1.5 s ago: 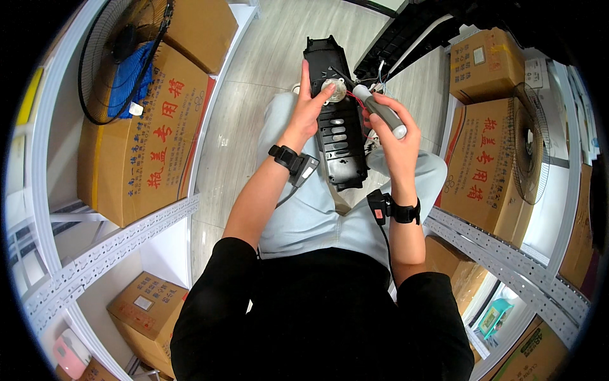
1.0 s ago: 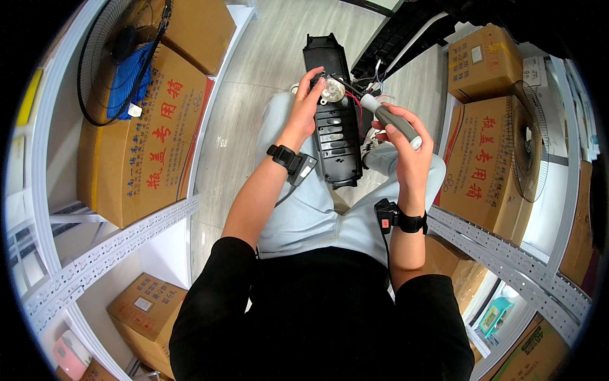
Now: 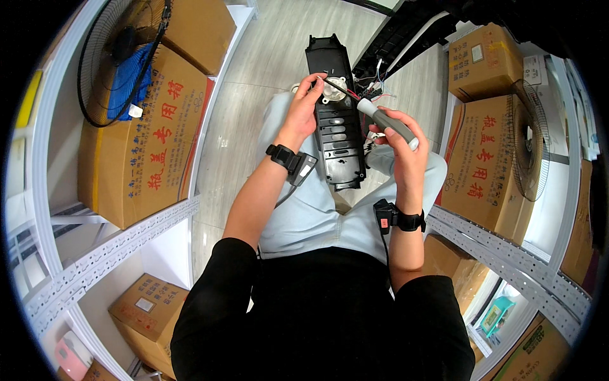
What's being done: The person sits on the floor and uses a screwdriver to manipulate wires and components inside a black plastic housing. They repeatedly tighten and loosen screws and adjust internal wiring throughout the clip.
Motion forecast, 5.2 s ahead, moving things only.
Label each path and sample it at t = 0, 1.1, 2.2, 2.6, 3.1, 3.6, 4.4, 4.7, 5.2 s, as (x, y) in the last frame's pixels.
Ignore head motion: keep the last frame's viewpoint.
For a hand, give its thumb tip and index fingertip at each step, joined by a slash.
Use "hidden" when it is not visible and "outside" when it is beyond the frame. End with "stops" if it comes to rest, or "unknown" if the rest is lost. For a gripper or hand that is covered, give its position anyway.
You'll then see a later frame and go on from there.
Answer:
gray-handled screwdriver: (372, 111) (364, 114) (360, 115) (361, 116) (350, 117) (359, 116) (373, 115) (383, 121) (366, 122)
left hand: (319, 80)/(326, 77) (315, 77)/(324, 75) (311, 76)/(322, 71) (310, 76)/(321, 71) (309, 76)/(319, 75) (306, 75)/(323, 77) (318, 78)/(323, 69) (325, 85)/(303, 59) (328, 87)/(322, 73)
right hand: (388, 129)/(386, 112) (372, 139)/(374, 120) (367, 142)/(369, 124) (368, 141)/(371, 122) (361, 147)/(356, 131) unknown

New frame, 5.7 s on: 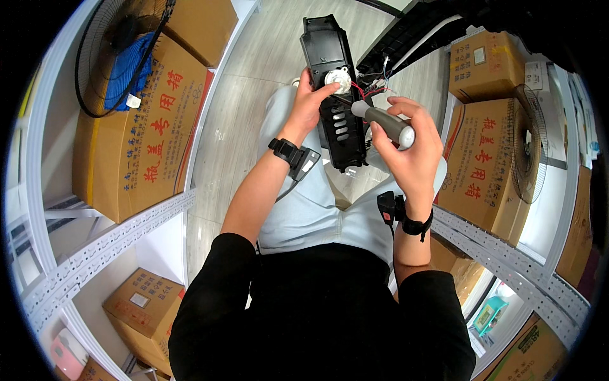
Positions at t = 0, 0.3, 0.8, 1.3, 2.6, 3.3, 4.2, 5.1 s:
right hand: (378, 122)/(391, 109) (369, 119)/(390, 101) (372, 135)/(387, 110) (369, 133)/(380, 110) (365, 125)/(381, 100) (369, 124)/(381, 99) (375, 113)/(391, 93) (387, 116)/(402, 101)

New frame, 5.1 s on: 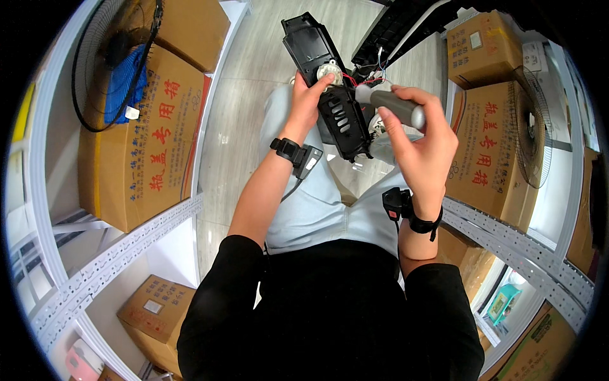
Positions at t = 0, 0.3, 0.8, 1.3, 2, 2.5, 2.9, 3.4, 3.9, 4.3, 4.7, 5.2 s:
gray-handled screwdriver: (371, 97) (369, 74) (375, 75) (379, 87) (378, 90) (384, 88) (385, 83) (383, 82) (385, 82) (382, 80) (381, 83) (385, 85)
left hand: (332, 76)/(322, 63) (334, 76)/(325, 63) (332, 76)/(309, 56) (330, 74)/(325, 64) (328, 74)/(326, 67) (331, 75)/(326, 63) (337, 81)/(322, 56) (339, 82)/(310, 54) (340, 82)/(311, 58) (341, 83)/(311, 56) (340, 83)/(312, 58) (341, 84)/(316, 59)
right hand: (385, 108)/(399, 92) (379, 87)/(395, 75) (384, 88)/(399, 77) (392, 101)/(409, 90) (392, 103)/(406, 91) (397, 105)/(410, 92) (397, 97)/(411, 85) (394, 91)/(412, 81) (396, 86)/(420, 71) (394, 86)/(415, 71) (395, 89)/(417, 75) (398, 89)/(417, 76)

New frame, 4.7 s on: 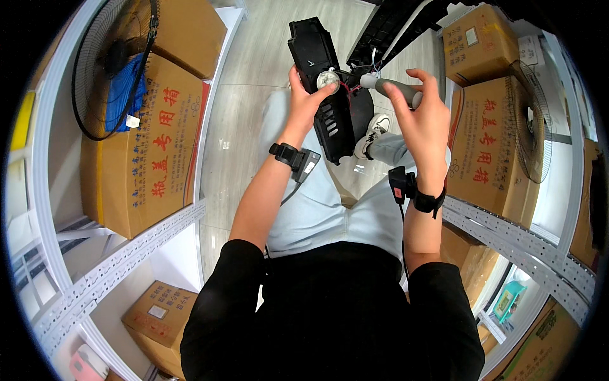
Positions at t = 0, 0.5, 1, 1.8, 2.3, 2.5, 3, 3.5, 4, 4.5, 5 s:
gray-handled screwdriver: (375, 84) (380, 85) (385, 85) (384, 84) (383, 84) (381, 83) (381, 81) (382, 80) (380, 79) (385, 94) (366, 101)
left hand: (336, 86)/(308, 61) (337, 87)/(312, 62) (338, 87)/(312, 61) (338, 87)/(313, 61) (339, 87)/(313, 61) (339, 88)/(314, 62) (338, 86)/(312, 60) (339, 87)/(313, 60) (337, 85)/(314, 62) (324, 77)/(313, 63) (325, 77)/(314, 64)
right hand: (390, 90)/(411, 75) (392, 89)/(411, 75) (397, 90)/(413, 79) (400, 88)/(415, 81) (399, 90)/(411, 81) (400, 90)/(416, 86) (405, 94)/(423, 85) (402, 91)/(415, 82) (397, 91)/(410, 77) (406, 106)/(417, 91) (386, 112)/(396, 95)

